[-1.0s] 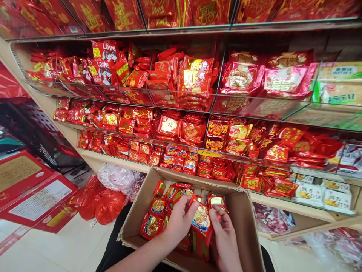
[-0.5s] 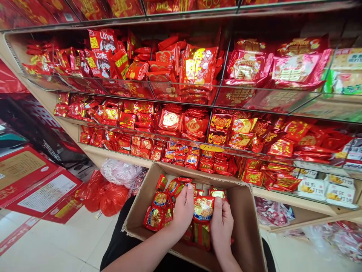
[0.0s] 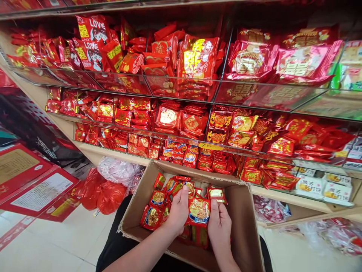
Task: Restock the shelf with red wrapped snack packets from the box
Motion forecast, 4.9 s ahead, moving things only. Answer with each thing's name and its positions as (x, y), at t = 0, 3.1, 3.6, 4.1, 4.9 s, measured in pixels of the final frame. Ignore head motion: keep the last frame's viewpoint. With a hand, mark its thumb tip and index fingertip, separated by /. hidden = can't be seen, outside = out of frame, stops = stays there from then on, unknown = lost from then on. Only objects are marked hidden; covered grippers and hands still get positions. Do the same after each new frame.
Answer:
red and gold snack packet: hidden hidden (178, 200) (195, 203) (199, 211)
left hand: (188, 187)/(193, 192) (169, 187)/(168, 183) (180, 207)/(179, 197) (180, 212)/(196, 211) (190, 191)/(190, 200)

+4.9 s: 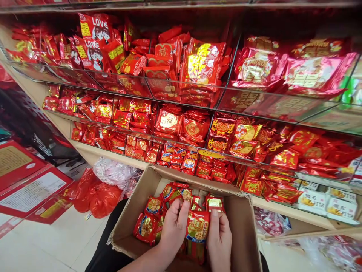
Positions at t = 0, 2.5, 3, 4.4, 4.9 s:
left hand: (188, 202)/(188, 212) (155, 183)/(152, 178) (175, 201)/(174, 186) (194, 189)/(194, 200) (190, 188)/(185, 201)

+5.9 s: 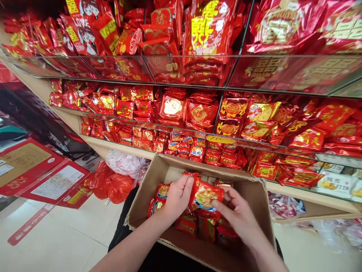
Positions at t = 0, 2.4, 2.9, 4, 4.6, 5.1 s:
red and gold snack packet: hidden hidden (208, 204) (214, 203) (214, 205) (217, 205)
left hand: (190, 179)/(193, 186) (188, 176)/(189, 174) (197, 204)/(201, 187) (203, 185)/(204, 189) (201, 188)/(202, 192) (204, 185)/(204, 191)
right hand: (216, 200)/(216, 189) (262, 230)/(262, 222) (222, 198)/(219, 197) (235, 194)/(231, 203) (233, 199)/(231, 207) (237, 195)/(232, 204)

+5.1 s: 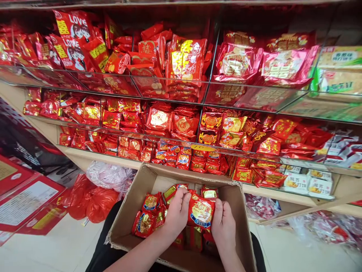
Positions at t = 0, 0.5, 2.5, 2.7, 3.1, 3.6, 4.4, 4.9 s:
red and gold snack packet: (201, 212) (219, 199) hidden hidden hidden hidden hidden hidden
left hand: (189, 193)/(189, 199) (179, 184)/(180, 184) (149, 176)/(149, 165) (149, 176)/(149, 165) (159, 186)/(164, 178) (174, 205)/(177, 197) (186, 193)/(186, 202) (182, 195)/(183, 201)
right hand: (218, 201)/(215, 209) (227, 204)/(229, 193) unknown

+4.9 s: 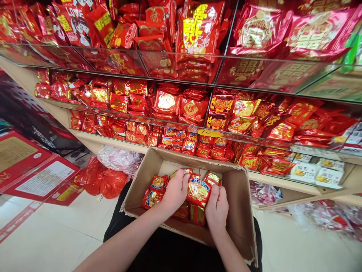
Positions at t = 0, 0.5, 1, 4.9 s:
red and gold snack packet: (199, 190) (198, 191) (209, 182) hidden
left hand: (188, 174)/(188, 179) (190, 172)/(190, 178) (201, 182)/(200, 167) (154, 163)/(154, 161)
right hand: (216, 186)/(211, 192) (216, 188)/(211, 193) (214, 189)/(218, 184) (207, 143)/(209, 142)

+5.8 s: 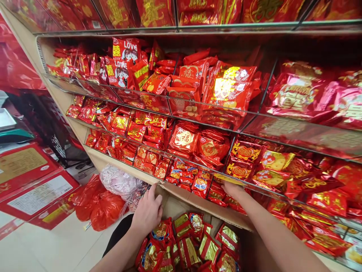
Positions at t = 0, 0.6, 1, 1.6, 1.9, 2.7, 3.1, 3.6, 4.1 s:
red and gold snack packet: hidden hidden hidden (201, 239) (222, 271) (219, 267) (218, 270) (211, 270) (218, 255)
left hand: (159, 204)/(161, 202) (171, 233)/(179, 218) (171, 236)/(174, 221) (197, 232)/(188, 201) (222, 237)/(216, 247) (200, 224)/(200, 243) (204, 222)/(202, 240) (210, 251)/(209, 229) (218, 261)/(208, 215)

